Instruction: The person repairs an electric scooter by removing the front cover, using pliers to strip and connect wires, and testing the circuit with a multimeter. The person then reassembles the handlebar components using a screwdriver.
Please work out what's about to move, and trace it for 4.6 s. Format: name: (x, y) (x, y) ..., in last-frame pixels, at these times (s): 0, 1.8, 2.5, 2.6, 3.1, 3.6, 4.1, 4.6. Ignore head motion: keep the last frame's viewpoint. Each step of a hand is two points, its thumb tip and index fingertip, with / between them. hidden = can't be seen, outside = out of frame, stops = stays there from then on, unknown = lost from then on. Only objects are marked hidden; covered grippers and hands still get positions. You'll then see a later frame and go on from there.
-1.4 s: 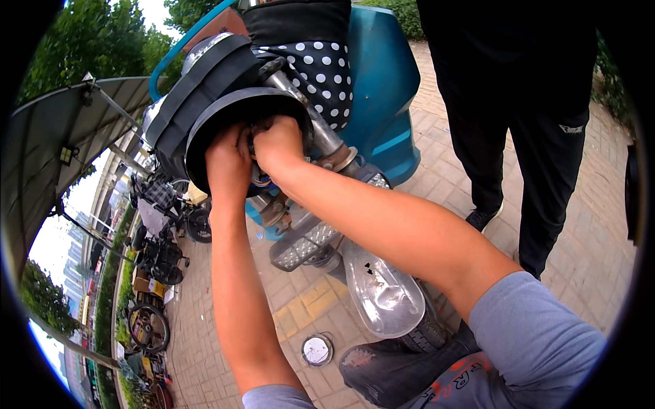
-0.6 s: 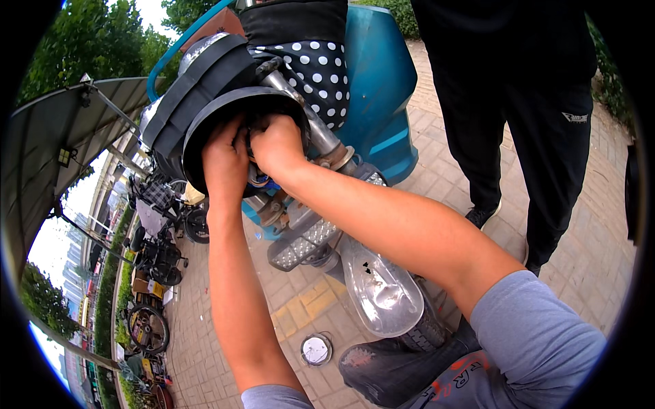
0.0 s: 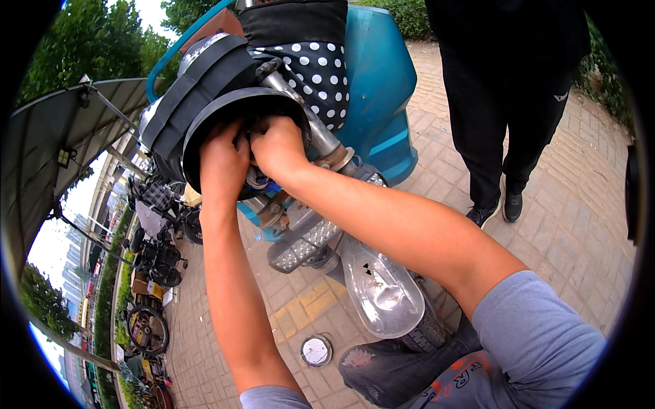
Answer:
bundle of colored wires with connectors: (256, 172) (254, 170) (258, 174) (259, 174) (262, 171) (273, 170) stops
right hand: (256, 131)/(255, 130) (256, 133)/(255, 129) (252, 133)/(256, 132) (253, 135)/(259, 134) (253, 131)/(256, 128) (258, 124)/(257, 118) (261, 127)/(260, 119) (258, 123)/(265, 113)

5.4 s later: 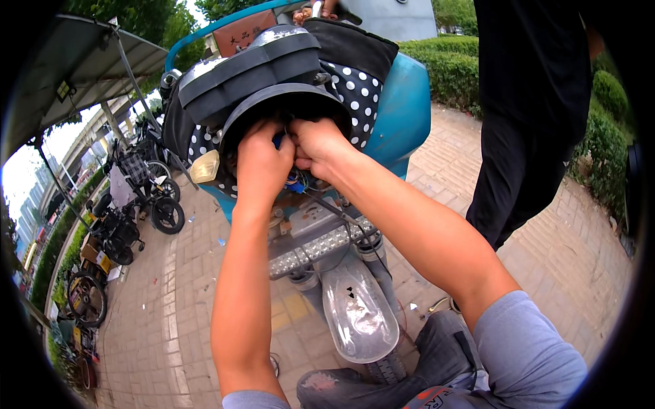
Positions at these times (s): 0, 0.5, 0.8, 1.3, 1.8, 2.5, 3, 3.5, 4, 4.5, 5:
bundle of colored wires with connectors: (296, 176) (292, 174) (281, 174) (279, 167) (278, 170) (285, 175) (289, 173) stops
left hand: (286, 134)/(282, 119) (283, 133)/(283, 126) (274, 137)/(276, 132) (279, 135)/(278, 134) (278, 135)/(278, 132) (273, 134)/(275, 127) stops
right hand: (289, 125)/(287, 132) (291, 122)/(288, 121) (289, 131)/(292, 128) (290, 134)/(291, 132) (289, 137)/(290, 135) (283, 131)/(289, 126) (284, 124)/(288, 132) (295, 137)/(297, 133) (292, 128)/(296, 125) (295, 135)/(296, 133) (290, 136)/(297, 132)

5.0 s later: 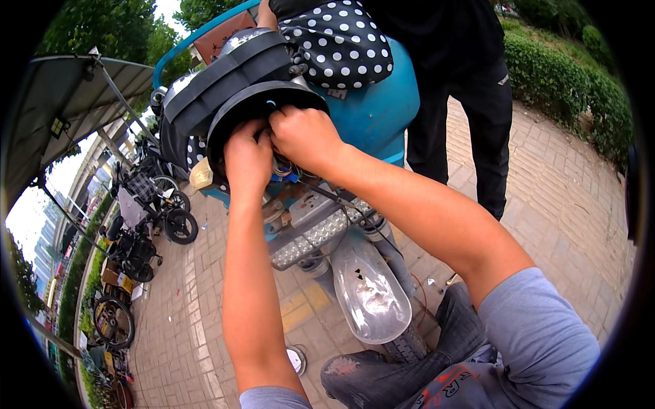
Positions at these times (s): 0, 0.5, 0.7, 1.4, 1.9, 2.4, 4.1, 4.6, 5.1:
bundle of colored wires with connectors: (283, 169) (285, 164) (282, 166) (282, 166) (282, 165) (284, 166) hidden hidden (242, 173)
right hand: (276, 131)/(282, 126) (276, 115)/(274, 123) (274, 124)/(275, 129) (276, 130)/(279, 124) (276, 121)/(278, 126) (277, 131)/(283, 125) (464, 254)/(459, 257) (470, 250)/(469, 254) (484, 330)/(483, 335)

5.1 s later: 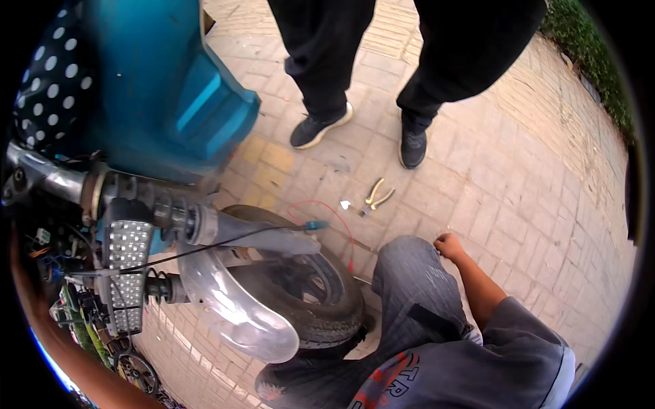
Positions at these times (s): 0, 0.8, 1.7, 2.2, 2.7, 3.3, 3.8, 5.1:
black electrical tape roll: hidden hidden (73, 311) (83, 319) (116, 325) (190, 319) stops
red test probe with lead: (351, 267) hidden hidden hidden hidden hidden hidden (361, 231)
bundle of colored wires with connectors: (49, 262) (74, 211) (39, 251) stops
left hand: (17, 228)/(20, 215) (31, 188)/(40, 187) (75, 327)/(48, 298) (93, 341)/(69, 341) (115, 340)/(97, 345) (181, 335)/(169, 330) (201, 323)/(182, 309) (170, 369)/(159, 355)

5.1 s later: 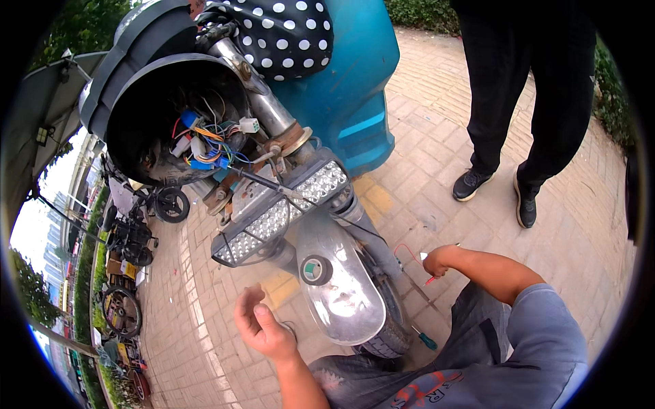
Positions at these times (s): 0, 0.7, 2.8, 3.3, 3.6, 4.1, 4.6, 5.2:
black electrical tape roll: (315, 270) (315, 270) (315, 270) (315, 270) (315, 270) (315, 270) (300, 271) (296, 293)
teal multimeter: hidden (419, 284) (419, 284) (419, 284) (419, 284) (410, 283) (342, 285) (286, 278)
red test probe with lead: (431, 279) (368, 149) (219, 125) (244, 134) (241, 140) stops
bundle of colored wires with connectors: (206, 140) (221, 133) (216, 132) (217, 128) (212, 140) stops
left hand: (257, 306)/(249, 291) (207, 134)/(195, 101) (205, 104)/(205, 102) (183, 106)/(180, 95) (187, 282)/(192, 263) (279, 305)/(280, 298) (312, 271)/(293, 251) (320, 288)/(296, 266)
right hand: (438, 279)/(440, 274) (386, 167)/(371, 135) (226, 133)/(232, 135) (278, 161)/(290, 148) (411, 296)/(413, 292) (401, 304)/(406, 294) (382, 286)/(359, 278) (362, 276)/(336, 254)

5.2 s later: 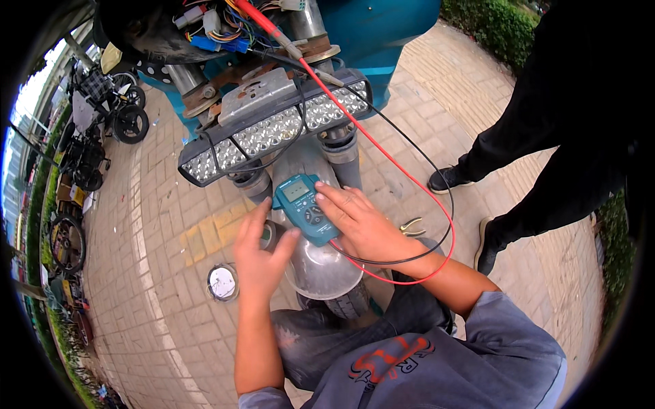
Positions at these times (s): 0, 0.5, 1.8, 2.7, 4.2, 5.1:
black electrical tape roll: (268, 236) (268, 236) (261, 241) (258, 244) (234, 288) hidden
left hand: (292, 233)/(269, 203) (293, 233)/(267, 208) (289, 231)/(262, 209) (284, 234)/(255, 210) (241, 283)/(235, 283) (269, 324)/(259, 313)
right hand: (339, 226)/(318, 196) (342, 227)/(336, 197) (322, 237)/(322, 190) (318, 232)/(323, 187) (372, 222)/(378, 191) (410, 257)/(412, 249)

